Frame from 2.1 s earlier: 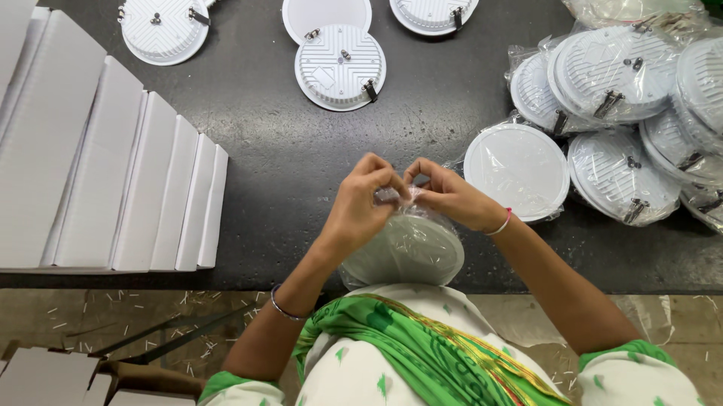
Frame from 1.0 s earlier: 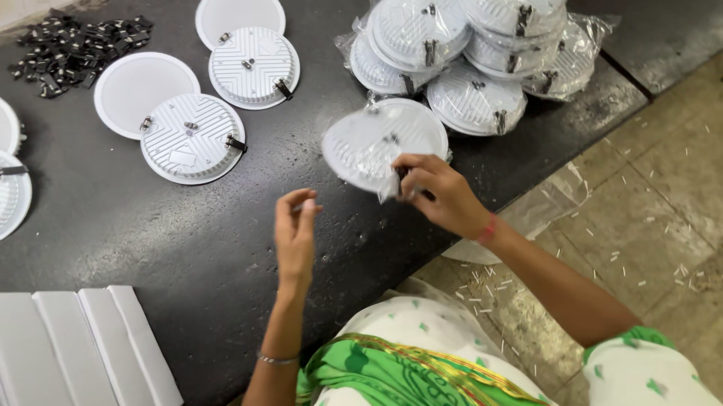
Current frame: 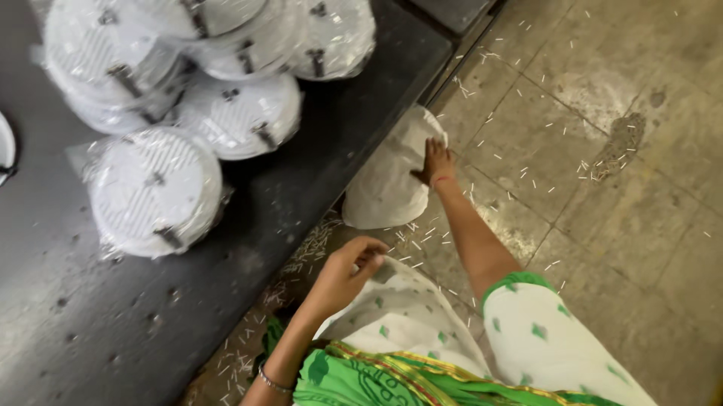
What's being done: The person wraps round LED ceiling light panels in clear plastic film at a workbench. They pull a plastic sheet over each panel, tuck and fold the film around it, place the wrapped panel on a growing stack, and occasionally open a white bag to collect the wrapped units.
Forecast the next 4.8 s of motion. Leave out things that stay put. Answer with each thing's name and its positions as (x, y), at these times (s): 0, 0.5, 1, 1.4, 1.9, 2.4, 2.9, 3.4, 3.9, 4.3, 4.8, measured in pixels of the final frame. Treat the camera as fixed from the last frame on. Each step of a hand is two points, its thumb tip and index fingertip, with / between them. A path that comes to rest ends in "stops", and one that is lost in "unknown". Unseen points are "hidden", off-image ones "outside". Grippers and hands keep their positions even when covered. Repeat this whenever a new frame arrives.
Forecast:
white woven sack: (392, 175) (422, 218) (464, 243) (497, 259) (471, 238) (468, 233) (454, 229) (467, 233) (414, 189) (400, 189) (400, 176)
bunch of clear plastic bags: hidden hidden hidden hidden hidden hidden hidden hidden (423, 193) (436, 176) (498, 169)
left hand: (379, 258)/(381, 247) (397, 193)/(387, 181) (444, 217)/(466, 183) (445, 211)/(450, 165) (461, 207)/(483, 149) (465, 230)/(495, 168) (514, 217)/(514, 173) (427, 189)/(447, 145) (400, 188)/(405, 171) (382, 202)/(386, 185) (379, 211)/(386, 196)
right hand: (403, 169)/(427, 126) (411, 278)/(413, 262) (441, 234)/(445, 220) (437, 225)/(438, 208) (441, 216)/(444, 200) (441, 212)/(445, 197) (431, 211)/(435, 195) (417, 186)/(425, 168) (427, 172)/(439, 160) (443, 163)/(451, 166) (493, 179)/(489, 170)

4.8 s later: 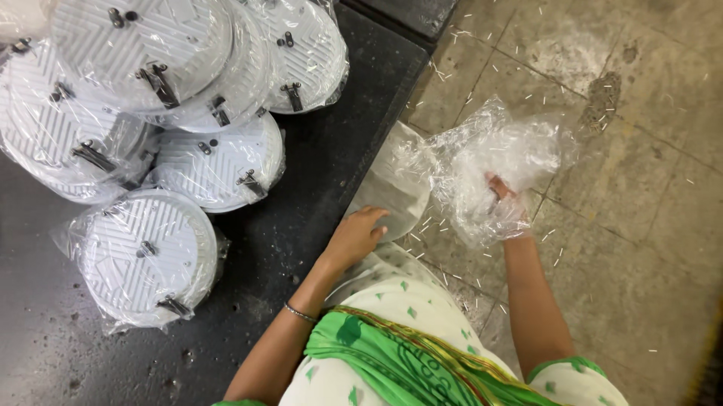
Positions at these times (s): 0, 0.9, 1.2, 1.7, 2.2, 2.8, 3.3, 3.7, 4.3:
white woven sack: (395, 186) (421, 134) (395, 177) stops
bunch of clear plastic bags: (491, 167) (571, 60) outside outside outside outside outside outside outside
clear plastic bag: hidden hidden hidden hidden hidden hidden outside outside (126, 20)
left hand: (383, 230)/(387, 214) (432, 143)/(421, 99) (465, 107)/(432, 53) (406, 101)/(376, 72) (399, 81)/(384, 57) outside outside unknown
right hand: (488, 178)/(482, 168) (570, 69)/(573, 49) outside (352, 29)/(349, 8) outside/(322, 16) outside (322, 9)/outside (310, 12)/(317, 3) outside

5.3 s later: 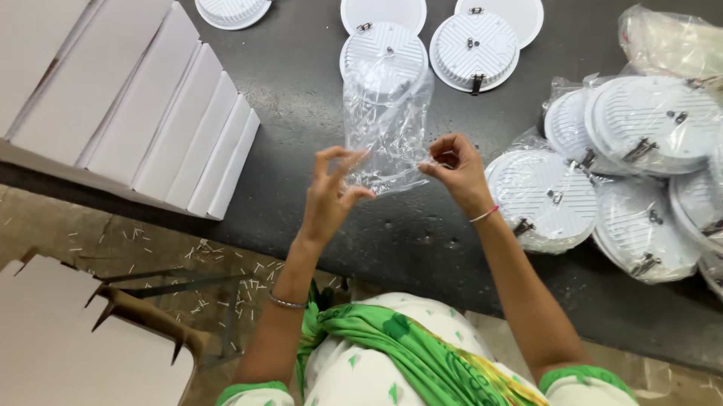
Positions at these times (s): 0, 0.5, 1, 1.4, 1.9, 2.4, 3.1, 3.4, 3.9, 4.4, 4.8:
clear plastic bag: (386, 130) (374, 125) (398, 189) (349, 173) (355, 185) (332, 169) (316, 162) stops
round white LED panel: (384, 61) (384, 61) (384, 61) (384, 61) (384, 61) (383, 64) (355, 110) (360, 120) (363, 121) (372, 117) (411, 107)
left hand: (369, 187)/(360, 151) (382, 178)/(381, 166) (354, 191)/(339, 180) (289, 172)/(285, 175) (376, 182)/(357, 145) (353, 165)/(337, 134) (300, 112)/(340, 108) (309, 134)/(347, 122) (329, 122)/(354, 122) (317, 120)/(351, 112) (358, 116)/(396, 106)
right hand: (421, 165)/(435, 150) (407, 197)/(400, 179) (385, 159)/(408, 120) (387, 210)/(404, 158) (442, 197)/(443, 192) (398, 85)/(411, 92) (369, 149)/(364, 118) (344, 168)/(333, 137) (408, 98)/(418, 73) (466, 92)/(488, 73) (409, 184)/(427, 137)

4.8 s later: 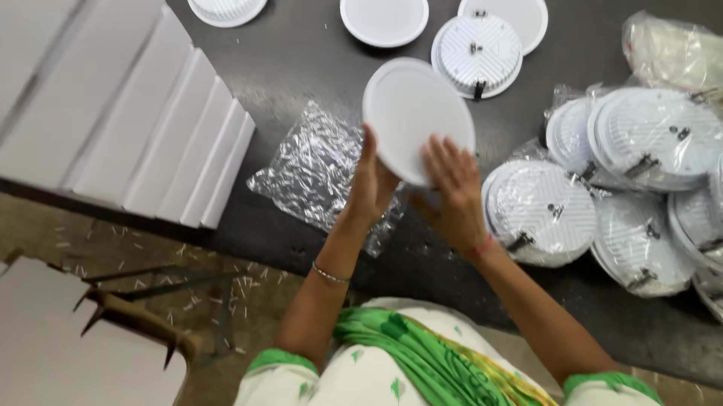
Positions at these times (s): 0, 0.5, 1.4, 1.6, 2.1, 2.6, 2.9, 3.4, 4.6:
clear plastic bag: (320, 178) (330, 171) (354, 171) (355, 173) (390, 169) (397, 182) (404, 174) (399, 224) (399, 250)
round white LED panel: (418, 122) (491, 199) (428, 217) (428, 216) (407, 189) (390, 174) (393, 168) (403, 245) (398, 266)
left hand: (363, 130)/(400, 116) (379, 197)/(376, 181) (437, 195)/(436, 185) (435, 189)/(434, 181) (460, 224)/(464, 209) (394, 229)/(416, 200) (393, 187)/(404, 185) (348, 186)/(372, 184) (408, 225)/(399, 183)
right hand: (413, 196)/(432, 151) (522, 208)/(515, 192) (458, 221)/(451, 209) (456, 220)/(451, 208) (452, 200)/(437, 196) (434, 185)/(418, 178) (500, 214)/(466, 207) (439, 203)/(419, 196) (412, 217)/(403, 220)

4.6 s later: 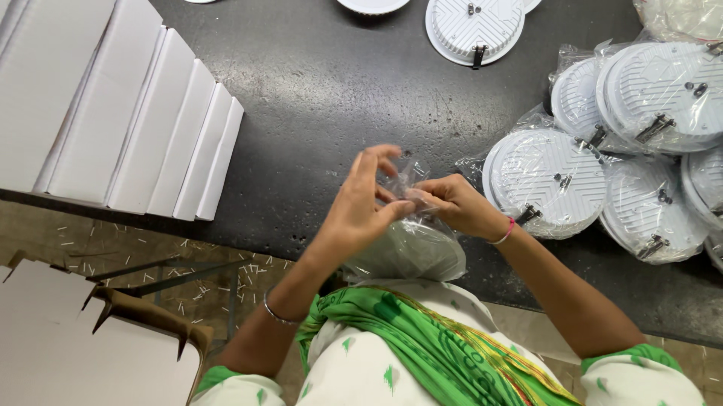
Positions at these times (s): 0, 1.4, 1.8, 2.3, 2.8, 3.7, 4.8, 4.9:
clear plastic bag: (404, 231) (560, 179) (581, 175) stops
round white LED panel: (404, 248) (564, 179) (582, 175) stops
clear plastic bag: hidden hidden hidden outside outside (567, 236) (344, 58) (345, 78)
left hand: (413, 205)/(401, 162) (418, 182)/(430, 172) (460, 206)/(470, 198) (556, 223)/(565, 216) (662, 251)/(670, 245) (522, 163)/(528, 155) (368, 144)/(367, 101) (364, 153)/(377, 111)
right hand: (416, 196)/(407, 200) (590, 229)/(580, 218) outside outside outside (631, 226)/(620, 209) (390, 140)/(385, 122) (388, 143)/(384, 125)

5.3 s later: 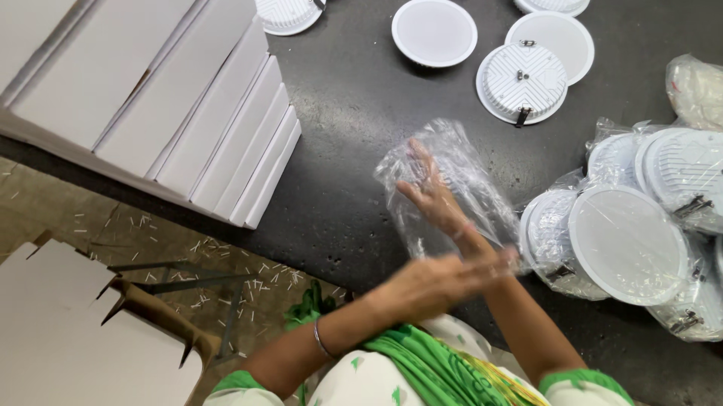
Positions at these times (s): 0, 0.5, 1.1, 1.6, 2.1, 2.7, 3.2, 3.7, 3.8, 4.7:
clear plastic bag: (446, 201) (414, 187) (377, 207) (370, 196) (360, 185) (323, 161) (366, 152) (366, 151) (366, 151) (352, 142)
round white LED panel: (434, 32) (434, 32) (434, 32) (434, 32) (433, 32) (435, 170) (440, 195) stops
left hand: (454, 275)/(505, 256) (341, 161)/(342, 163) (378, 179)/(369, 148) (432, 262)/(420, 200) (387, 217)/(393, 191) (313, 157)/(324, 149) (372, 175)/(386, 172) (377, 175)/(390, 172) (376, 174)/(389, 172) (363, 161)/(371, 157)
right hand: (398, 185)/(411, 143) (399, 185)/(411, 147) (374, 225)/(383, 167) (452, 248)/(453, 239) (429, 76)/(427, 70) (464, 214)/(459, 205) (394, 215)/(400, 178) (441, 231)/(482, 208) (438, 258)/(480, 237) (449, 214)/(485, 191)

